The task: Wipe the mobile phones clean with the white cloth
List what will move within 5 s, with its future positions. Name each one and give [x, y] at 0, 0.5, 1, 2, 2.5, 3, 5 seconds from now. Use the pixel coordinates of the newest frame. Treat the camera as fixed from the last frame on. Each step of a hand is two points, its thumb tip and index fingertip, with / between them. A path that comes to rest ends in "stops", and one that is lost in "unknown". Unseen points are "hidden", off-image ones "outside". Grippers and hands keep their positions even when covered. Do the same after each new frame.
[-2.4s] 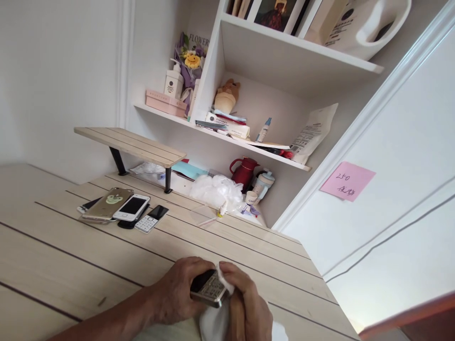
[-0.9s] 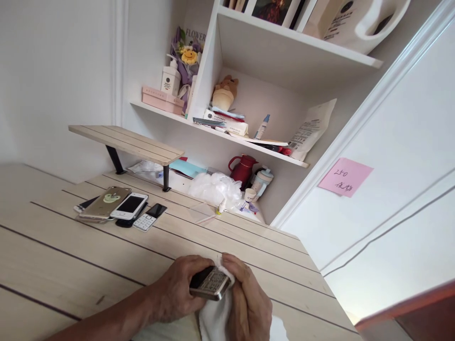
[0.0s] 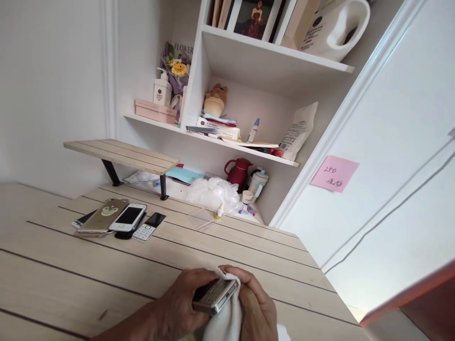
silver keypad phone: [214, 295] [215, 296] [200, 307] [207, 290] [205, 290] [205, 290] [201, 289]
white cloth: [225, 320] [222, 323] [259, 322] [207, 326] [205, 326] [214, 322] [211, 320]
left hand: [217, 316]/[229, 294] [215, 312]/[231, 284] [215, 304]/[218, 293] [221, 294]/[212, 307] [220, 293]/[214, 307] [222, 295]/[218, 306] [219, 292]/[217, 302]
right hand: [234, 279]/[225, 274] [233, 278]/[224, 275] [215, 304]/[206, 288] [222, 296]/[213, 276] [221, 298]/[211, 277] [228, 289]/[220, 271] [222, 291]/[217, 273]

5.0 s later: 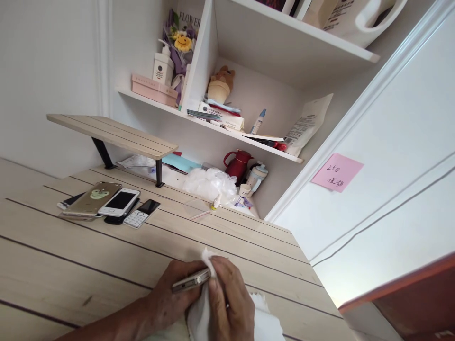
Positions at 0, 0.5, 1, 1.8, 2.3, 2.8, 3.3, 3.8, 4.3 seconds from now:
white cloth: [201, 312] [201, 311] [202, 313] [212, 302] [211, 302] [214, 304] [205, 309] [198, 313] [201, 309]
left hand: [211, 284]/[208, 293] [213, 286]/[212, 295] [216, 285]/[211, 294] [213, 282]/[218, 286] unknown
right hand: [214, 283]/[211, 264] [216, 287]/[210, 265] [219, 281]/[212, 262] [228, 270]/[220, 253] [229, 271]/[220, 255] [231, 271]/[223, 257] [221, 285]/[213, 267] [212, 293]/[204, 274] [218, 286]/[211, 266]

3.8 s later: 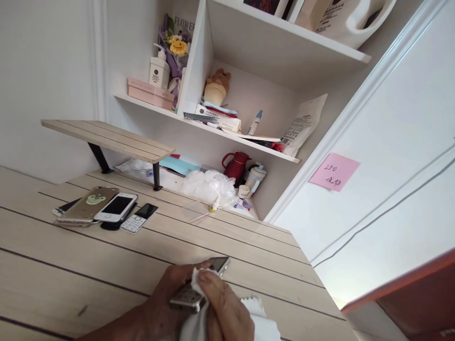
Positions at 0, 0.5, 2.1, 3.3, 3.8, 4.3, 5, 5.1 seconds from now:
silver keypad phone: [197, 287] [197, 286] [203, 280] [194, 288] [200, 284] stops
white cloth: [196, 321] [199, 316] [192, 311] [206, 313] [199, 319] [208, 316] [192, 322] [191, 324]
right hand: [211, 299]/[203, 280] [217, 292]/[210, 270] [208, 306]/[194, 289] [222, 286]/[218, 265] [216, 292]/[209, 271] [229, 279]/[222, 261] [207, 304]/[198, 281] [205, 306]/[195, 283]

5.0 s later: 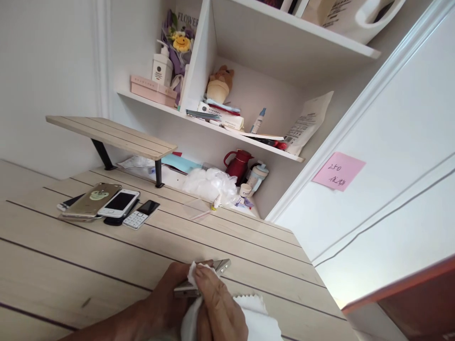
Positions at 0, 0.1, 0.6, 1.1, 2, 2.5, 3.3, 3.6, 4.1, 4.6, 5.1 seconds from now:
silver keypad phone: [202, 278] [202, 278] [201, 281] [197, 279] [197, 270] [194, 256] [193, 252] [195, 253] stops
white cloth: [193, 316] [192, 318] [203, 317] [200, 316] [212, 308] [207, 310] [207, 307] stops
right hand: [208, 299]/[199, 276] [206, 301]/[197, 278] [220, 286]/[213, 263] [222, 284]/[215, 260] [235, 270]/[225, 256] [231, 272]/[220, 258] [229, 273]/[223, 253] [228, 270]/[219, 250] [225, 271]/[217, 253] [229, 273]/[222, 256] [228, 274]/[221, 256]

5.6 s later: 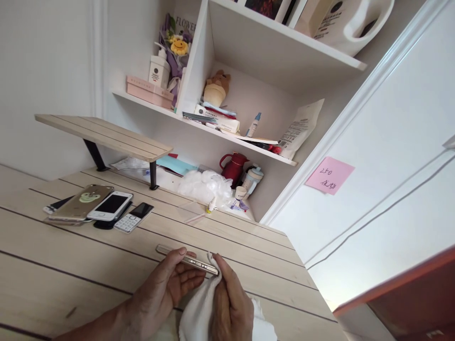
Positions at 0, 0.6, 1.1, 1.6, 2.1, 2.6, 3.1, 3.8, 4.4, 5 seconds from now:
left hand: [187, 251]/[192, 257] [189, 252]/[194, 256] [189, 252]/[195, 256] [189, 253]/[194, 257] [187, 251]/[199, 258] [185, 250]/[202, 259] [185, 249]/[200, 259] [184, 246]/[199, 259] [184, 247]/[198, 260] [185, 249]/[202, 260]

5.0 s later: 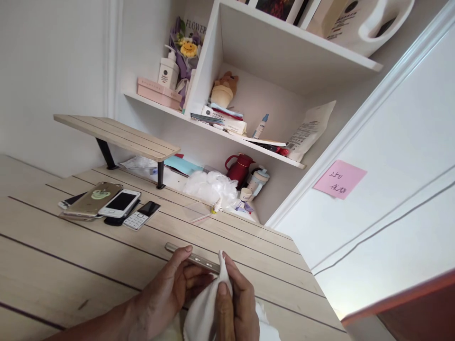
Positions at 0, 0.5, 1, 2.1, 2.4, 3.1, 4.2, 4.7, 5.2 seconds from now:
left hand: [193, 248]/[209, 260] [191, 248]/[208, 257] [192, 249]/[207, 257] [192, 247]/[200, 256] [191, 247]/[199, 255] [193, 249]/[201, 258] stops

